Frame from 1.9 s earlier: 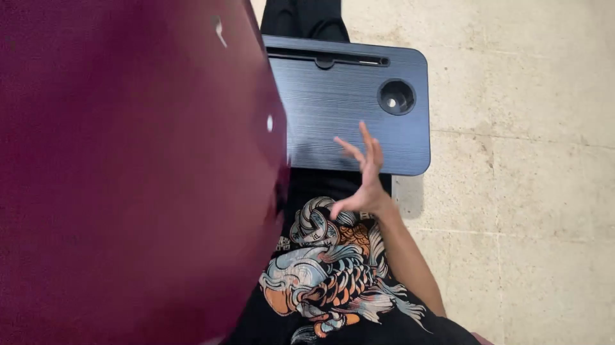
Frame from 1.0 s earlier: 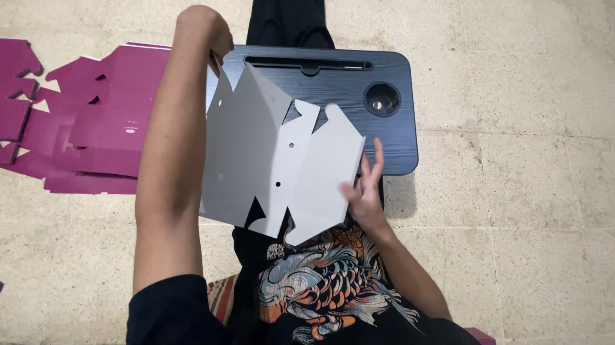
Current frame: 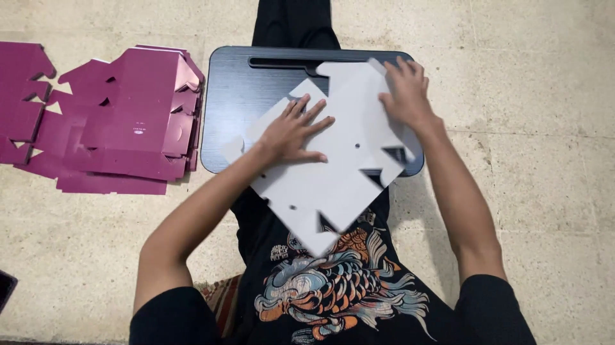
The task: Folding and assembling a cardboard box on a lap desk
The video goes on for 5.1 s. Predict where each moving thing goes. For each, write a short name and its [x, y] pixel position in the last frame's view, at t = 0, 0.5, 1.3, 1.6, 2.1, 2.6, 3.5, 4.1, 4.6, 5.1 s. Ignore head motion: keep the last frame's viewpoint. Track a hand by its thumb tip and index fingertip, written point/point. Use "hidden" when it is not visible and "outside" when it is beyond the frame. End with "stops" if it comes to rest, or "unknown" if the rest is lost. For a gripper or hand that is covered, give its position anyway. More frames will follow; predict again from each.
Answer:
magenta and white cardboard box blank: [325, 158] [321, 161] [324, 171] [325, 171] [326, 168] [326, 167] [325, 167] [322, 172] stops
left hand: [328, 166]/[335, 122] [321, 130]/[305, 115] [327, 111]/[329, 99] [321, 106]/[328, 97] [322, 102]/[326, 94] [324, 107]/[327, 92] [321, 107]/[313, 86] [320, 112]/[305, 88] stops
right hand: [378, 95]/[380, 67] [331, 121]/[341, 94] [335, 105]/[336, 84] [332, 102]/[335, 79] [329, 100]/[336, 71] [330, 101]/[335, 73] [346, 100]/[351, 85] [334, 105]/[338, 84] [308, 98]/[308, 85] [332, 97]/[337, 81]

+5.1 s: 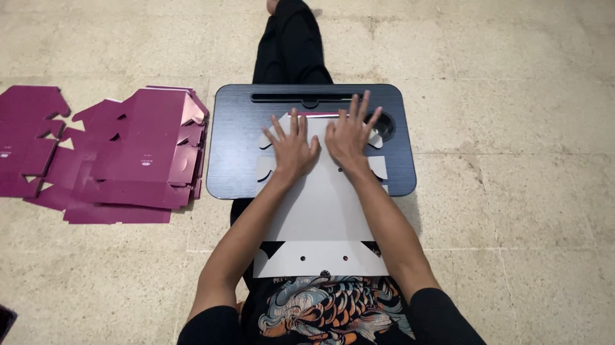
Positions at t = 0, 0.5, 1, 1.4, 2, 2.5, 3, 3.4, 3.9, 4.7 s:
left hand: [316, 139]/[304, 117] [312, 136]/[305, 116] [313, 135]/[306, 115] [312, 137]/[305, 116] [311, 134]/[304, 115] [312, 134]/[304, 115] [311, 133]/[299, 120] [317, 136]/[313, 117] [326, 131]/[313, 114] [335, 123]/[315, 118]
right hand: [329, 124]/[333, 110] [346, 126]/[343, 115] [324, 124]/[322, 112] [320, 125]/[326, 110] [328, 117]/[330, 107] [338, 120]/[335, 117] [358, 122]/[353, 114] [359, 127]/[361, 116] [365, 124]/[369, 109] [348, 136]/[347, 127]

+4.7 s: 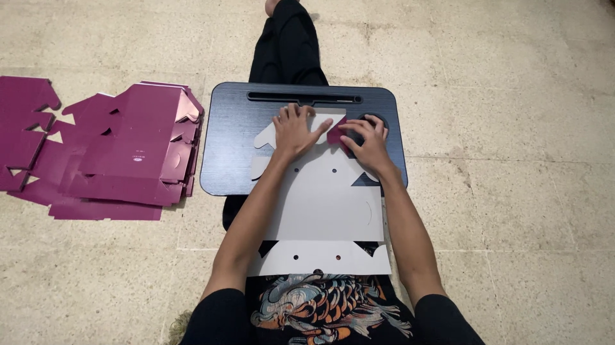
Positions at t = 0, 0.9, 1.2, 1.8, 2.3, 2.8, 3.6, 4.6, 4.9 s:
left hand: [330, 124]/[310, 118] [331, 136]/[338, 128] [329, 137]/[336, 133] [332, 138]/[336, 134] stops
right hand: [341, 137]/[341, 128] [342, 133]/[343, 117] [344, 133]/[342, 124] [342, 157]/[344, 152] [345, 115]/[356, 104] [347, 117]/[360, 101] [346, 118]/[360, 92] [350, 113]/[367, 94] [345, 121]/[367, 92]

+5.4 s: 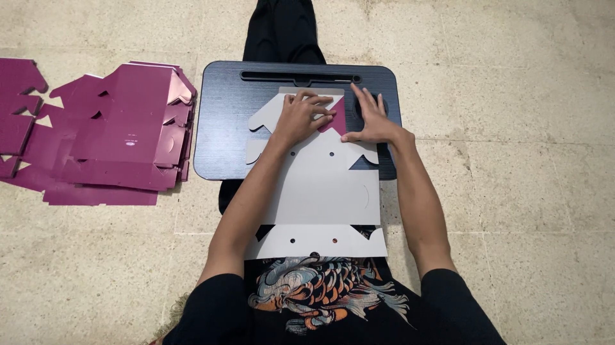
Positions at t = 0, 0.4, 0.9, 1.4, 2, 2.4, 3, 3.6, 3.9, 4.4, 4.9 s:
left hand: [331, 118]/[332, 116] [331, 120]/[332, 117] [332, 119]/[331, 117] [331, 117]/[334, 109] [325, 101]/[328, 97] [326, 103]/[329, 99] [259, 132]/[240, 113] [291, 123]/[291, 118] [282, 118]/[286, 110] [285, 116]/[290, 102] [285, 137]/[290, 104]
right hand: [341, 142]/[351, 85] [347, 93]/[364, 66] [342, 106]/[363, 71] [340, 136]/[347, 117] [315, 131]/[319, 112] [311, 128]/[320, 106] [310, 125]/[318, 105] [312, 129]/[301, 106] [315, 132]/[299, 122] stops

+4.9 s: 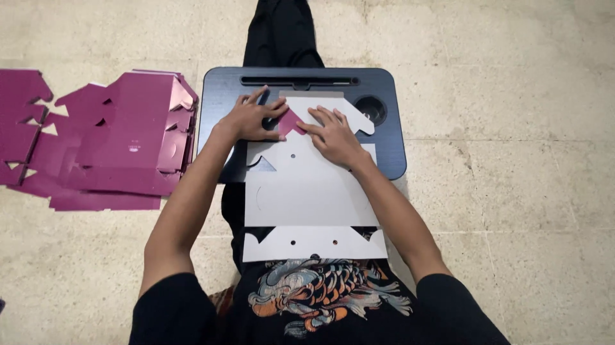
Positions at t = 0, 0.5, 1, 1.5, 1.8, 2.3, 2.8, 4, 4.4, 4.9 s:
magenta and white cardboard box blank: [313, 176] [314, 175] [314, 174] [314, 175] [314, 177] [314, 176] [314, 174] [313, 174] [306, 168] [309, 153]
left hand: [284, 140]/[288, 106] [284, 114]/[286, 107] [283, 136]/[289, 108] [289, 118]/[287, 107] [284, 133]/[287, 106] [287, 112]/[285, 111] [284, 137]/[289, 107] [294, 141]/[287, 105] [268, 120]/[255, 89] [262, 105]/[260, 89]
right hand: [312, 134]/[298, 124] [311, 133]/[299, 124] [311, 132]/[299, 124] [312, 133]/[300, 124] [312, 133]/[299, 123] [312, 134]/[300, 125] [311, 132]/[299, 123] [311, 126]/[341, 94] [325, 113]/[347, 86] [334, 92]/[349, 69]

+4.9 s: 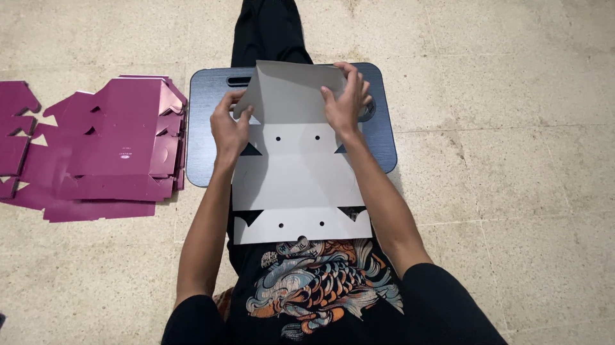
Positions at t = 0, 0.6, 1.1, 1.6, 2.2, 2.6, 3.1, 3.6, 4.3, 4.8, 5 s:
magenta and white cardboard box blank: [300, 153] [299, 157] [299, 163] stops
left hand: [251, 108]/[247, 92] [239, 125]/[242, 128] [240, 139]/[255, 138] [310, 157]/[313, 132] [308, 159]/[313, 142] [307, 156]/[314, 141] [307, 155]/[319, 136] unknown
right hand: [322, 91]/[335, 68] [326, 128]/[320, 126] [337, 156]/[321, 148] [329, 130]/[320, 133] [264, 106]/[274, 76] [263, 112]/[279, 71] [292, 112]/[314, 65] [316, 110]/[336, 75] [256, 115]/[276, 69] [270, 115]/[290, 72] [289, 114]/[312, 70]

